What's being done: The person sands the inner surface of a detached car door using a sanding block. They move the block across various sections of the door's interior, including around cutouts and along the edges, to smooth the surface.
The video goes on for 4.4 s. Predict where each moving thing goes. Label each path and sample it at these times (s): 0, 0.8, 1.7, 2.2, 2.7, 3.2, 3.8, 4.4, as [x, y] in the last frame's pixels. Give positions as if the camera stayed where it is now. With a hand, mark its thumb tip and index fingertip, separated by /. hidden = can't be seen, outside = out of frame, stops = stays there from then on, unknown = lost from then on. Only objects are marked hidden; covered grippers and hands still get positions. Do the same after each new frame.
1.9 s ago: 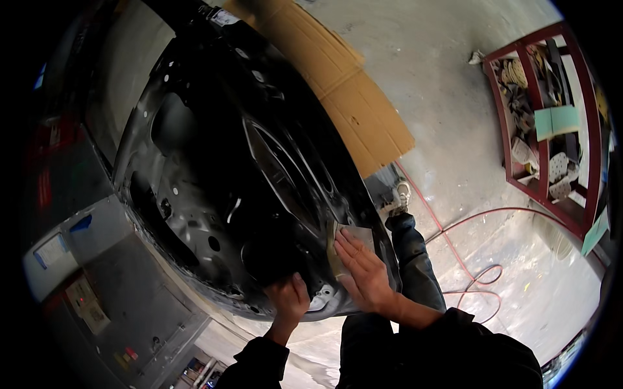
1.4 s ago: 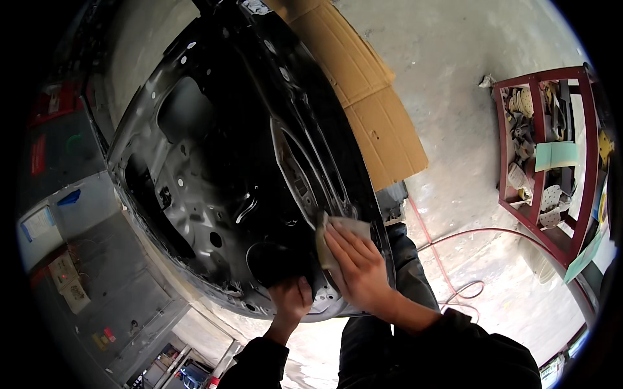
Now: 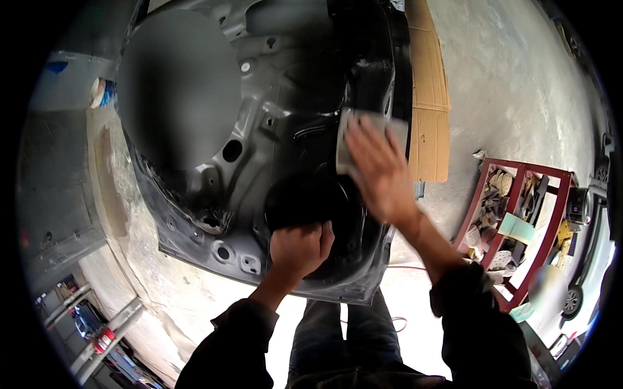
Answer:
grey and yellow sanding block: [370, 142] [350, 271] [386, 222] [384, 157] [367, 195] [375, 86] [354, 181] [384, 103]
black car door: [268, 131] [264, 151] [258, 153] [266, 121] [262, 118] [264, 118] [261, 126] [266, 122]
left hand: [329, 225]/[316, 240] [317, 214]/[321, 228] [361, 236]/[335, 245] [349, 241]/[323, 245] [350, 247]/[321, 245] [340, 249]/[309, 250] [346, 246]/[316, 247] [352, 246]/[317, 249]
right hand: [351, 169]/[348, 136] [337, 289]/[325, 268] [377, 236]/[386, 203] [371, 178]/[368, 143] [344, 231]/[346, 183] [349, 108]/[360, 76] [341, 212]/[332, 175] [371, 125]/[363, 97]

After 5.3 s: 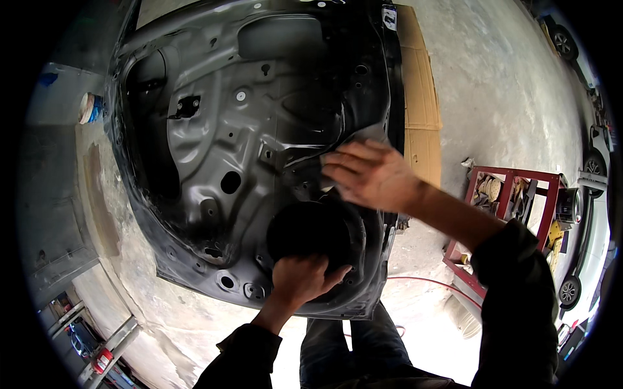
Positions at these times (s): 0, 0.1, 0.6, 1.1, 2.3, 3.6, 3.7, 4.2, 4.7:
grey and yellow sanding block: [354, 156] [366, 141] [366, 69] [379, 105] [377, 119] [395, 222] [377, 214] [377, 200] [375, 206]
black car door: [255, 154] [257, 153] [256, 154] [254, 156] [264, 143] [295, 132] [299, 132] [289, 127] [299, 133]
left hand: [348, 269]/[316, 274] [350, 269]/[316, 274] [354, 267]/[319, 275] [351, 266]/[318, 274] [345, 266]/[316, 271] [319, 271]/[295, 274] [321, 270]/[298, 273] stops
right hand: [340, 187]/[330, 170] [357, 169]/[347, 160] [364, 86]/[344, 78] [366, 135]/[351, 111] [356, 150]/[355, 112] [389, 246]/[399, 207] [368, 238]/[376, 197] [357, 216]/[373, 180] [356, 231]/[370, 194]

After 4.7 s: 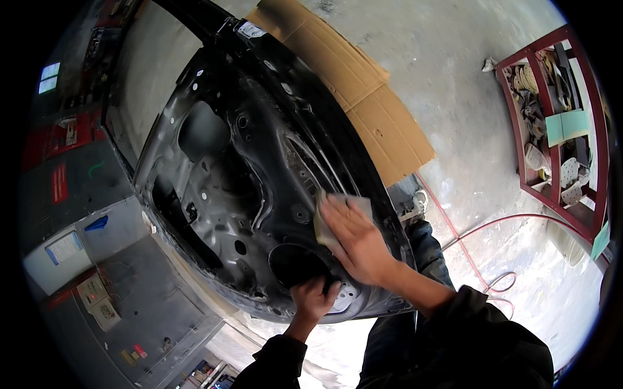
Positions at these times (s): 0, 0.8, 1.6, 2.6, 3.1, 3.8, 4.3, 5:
grey and yellow sanding block: [342, 218] [312, 194] [333, 175] [360, 223] [362, 238] [350, 223] [323, 204] [303, 163]
right hand: [333, 249]/[327, 211] [299, 227]/[296, 179] [321, 171]/[336, 165] [345, 216]/[355, 209] [350, 234]/[359, 223] [343, 256]/[335, 221] [303, 231]/[305, 188] [292, 189]/[293, 149]

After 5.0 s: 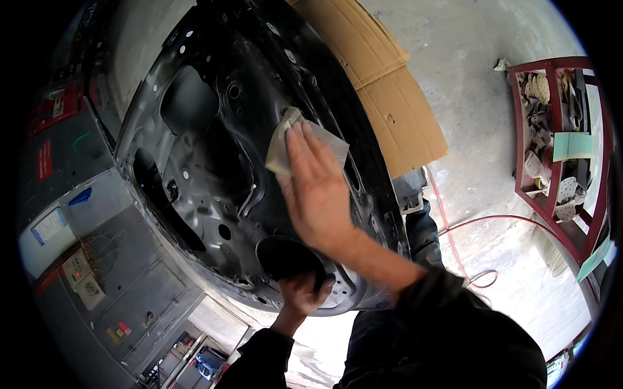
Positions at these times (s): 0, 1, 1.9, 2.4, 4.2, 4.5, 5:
grey and yellow sanding block: [304, 148] [281, 119] [279, 119] [290, 128] [365, 256] [351, 226] [329, 222]
black car door: [251, 165] [251, 168] [249, 167] [247, 168] [260, 175] [261, 176] [251, 180]
left hand: [333, 279]/[316, 283] [332, 279]/[314, 286] [331, 278]/[313, 285] [328, 282]/[312, 287] [320, 280]/[309, 282] [320, 277]/[308, 281] [325, 273]/[311, 278]
right hand: [288, 177]/[293, 131] [276, 151]/[286, 108] [265, 157]/[260, 108] [275, 161]/[280, 110] [355, 275]/[358, 239] [337, 250]/[344, 211] [328, 242]/[328, 208]

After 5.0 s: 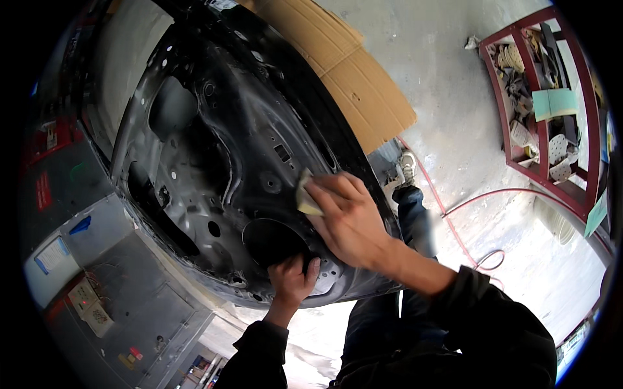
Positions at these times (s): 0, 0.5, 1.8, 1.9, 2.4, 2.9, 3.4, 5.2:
grey and yellow sanding block: [311, 194] [315, 188] [288, 127] hidden hidden hidden hidden [416, 175]
black car door: [238, 170] [242, 169] [255, 96] [258, 67] hidden hidden hidden [248, 152]
left hand: [319, 256]/[306, 265] [321, 253]/[309, 259] [321, 233]/[313, 236] [312, 238]/[307, 234] [417, 224]/[405, 213] [423, 213]/[412, 204] [418, 204]/[408, 197] [278, 238]/[272, 246]
right hand: [312, 216]/[309, 181] [318, 209]/[311, 170] [289, 131]/[294, 127] [297, 146]/[300, 141] [363, 160]/[365, 160] [299, 192]/[311, 176] [299, 190]/[312, 174] [398, 186]/[399, 171]

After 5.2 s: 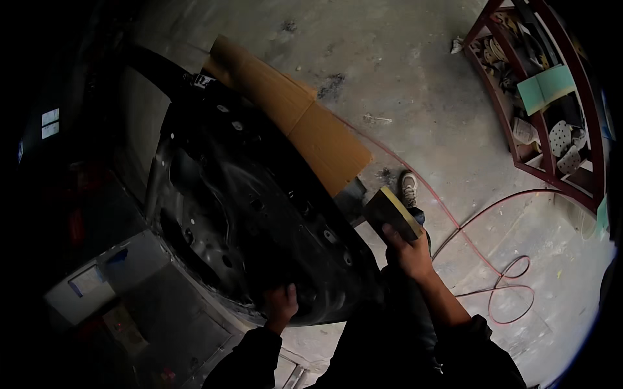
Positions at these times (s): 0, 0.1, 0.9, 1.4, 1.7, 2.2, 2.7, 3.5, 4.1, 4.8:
grey and yellow sanding block: [391, 216] [359, 238] [285, 225] [267, 185] [283, 204] [250, 164] [248, 162] [266, 187] [259, 199] [284, 218]
black car door: [248, 214] [235, 241] [232, 225] [235, 218] stops
left hand: [286, 286]/[283, 293] [299, 305]/[298, 311] [316, 303]/[321, 311] [317, 303]/[321, 313] [311, 306]/[318, 313] [316, 303]/[320, 304] [319, 304]/[322, 304] [318, 303]/[322, 307] stops
right hand: [376, 230]/[375, 216] [357, 247]/[351, 221] [298, 252]/[289, 204] [265, 204]/[265, 166] [279, 216]/[279, 182] [256, 187]/[257, 151] [259, 182]/[254, 152] [284, 208]/[271, 170] [270, 214]/[255, 174] [296, 242]/[279, 200]

